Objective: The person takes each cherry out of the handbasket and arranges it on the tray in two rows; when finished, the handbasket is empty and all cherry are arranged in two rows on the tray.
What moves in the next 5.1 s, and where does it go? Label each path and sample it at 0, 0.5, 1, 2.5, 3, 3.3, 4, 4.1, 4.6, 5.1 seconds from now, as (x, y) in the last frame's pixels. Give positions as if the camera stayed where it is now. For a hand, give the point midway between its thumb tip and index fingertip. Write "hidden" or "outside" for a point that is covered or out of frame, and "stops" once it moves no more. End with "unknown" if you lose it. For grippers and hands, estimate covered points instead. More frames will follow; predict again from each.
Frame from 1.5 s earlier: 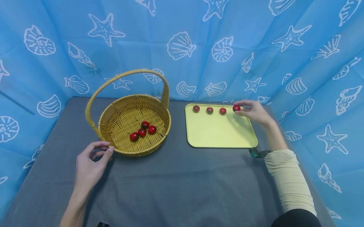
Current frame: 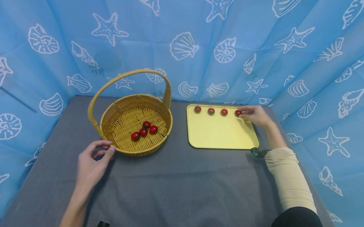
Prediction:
right hand: (243, 112) (237, 107) (224, 107) (153, 116) (138, 110) (139, 112) (147, 123) (147, 124) (148, 125) (149, 121)

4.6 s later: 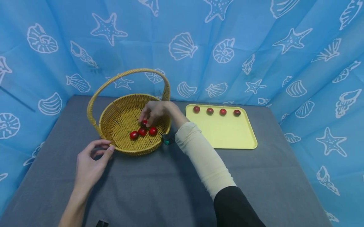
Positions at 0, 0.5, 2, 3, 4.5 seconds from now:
red cherry: (144, 123) (146, 120) (198, 112) (199, 119) (196, 123)
right hand: (147, 124) (148, 121) (200, 114) (201, 121) (198, 120)

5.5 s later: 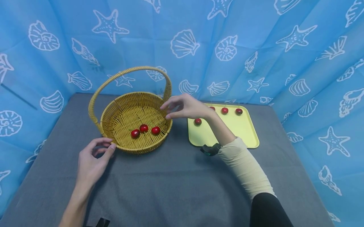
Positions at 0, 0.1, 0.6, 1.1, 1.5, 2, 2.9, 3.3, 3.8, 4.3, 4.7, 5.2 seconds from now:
red cherry: (135, 134) (135, 134) (135, 134) (135, 134) (135, 134) (132, 137) (131, 144) (130, 145) (134, 138) (146, 124) (166, 115) (194, 111)
right hand: (167, 115) (162, 114) (139, 113) (128, 113) (130, 123) (135, 134) (135, 142) (134, 146) (137, 139) (148, 125) (168, 118) (196, 114)

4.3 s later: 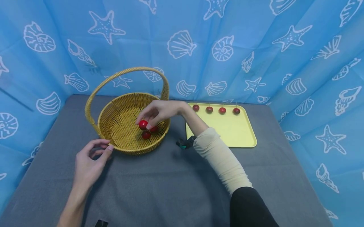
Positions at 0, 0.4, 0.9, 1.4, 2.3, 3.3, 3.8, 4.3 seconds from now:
red cherry: (143, 125) (164, 116) (192, 111) (205, 111) (211, 120) stops
right hand: (145, 126) (166, 118) (194, 114) (207, 112) (213, 123) (213, 118) (199, 117) (176, 116)

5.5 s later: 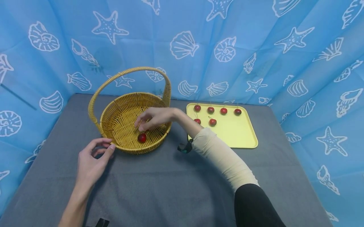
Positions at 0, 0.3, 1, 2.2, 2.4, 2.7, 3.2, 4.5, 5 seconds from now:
red cherry: (155, 128) (155, 128) (155, 128) (144, 123) (143, 121) (147, 118) (172, 112) (227, 115) (226, 120)
right hand: (141, 128) (137, 120) (134, 114) (146, 124) (146, 121) (148, 117) (174, 112) (230, 114) (229, 121)

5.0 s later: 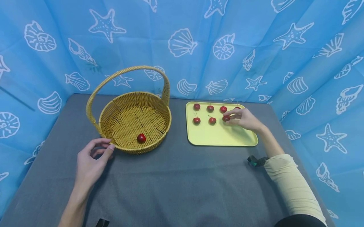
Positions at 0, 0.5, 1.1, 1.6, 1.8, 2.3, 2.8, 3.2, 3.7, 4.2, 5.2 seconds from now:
right hand: (229, 120) (227, 123) (230, 119) (215, 116) (206, 115) (179, 113) (147, 111) (130, 112) (134, 124) (140, 135) (141, 144)

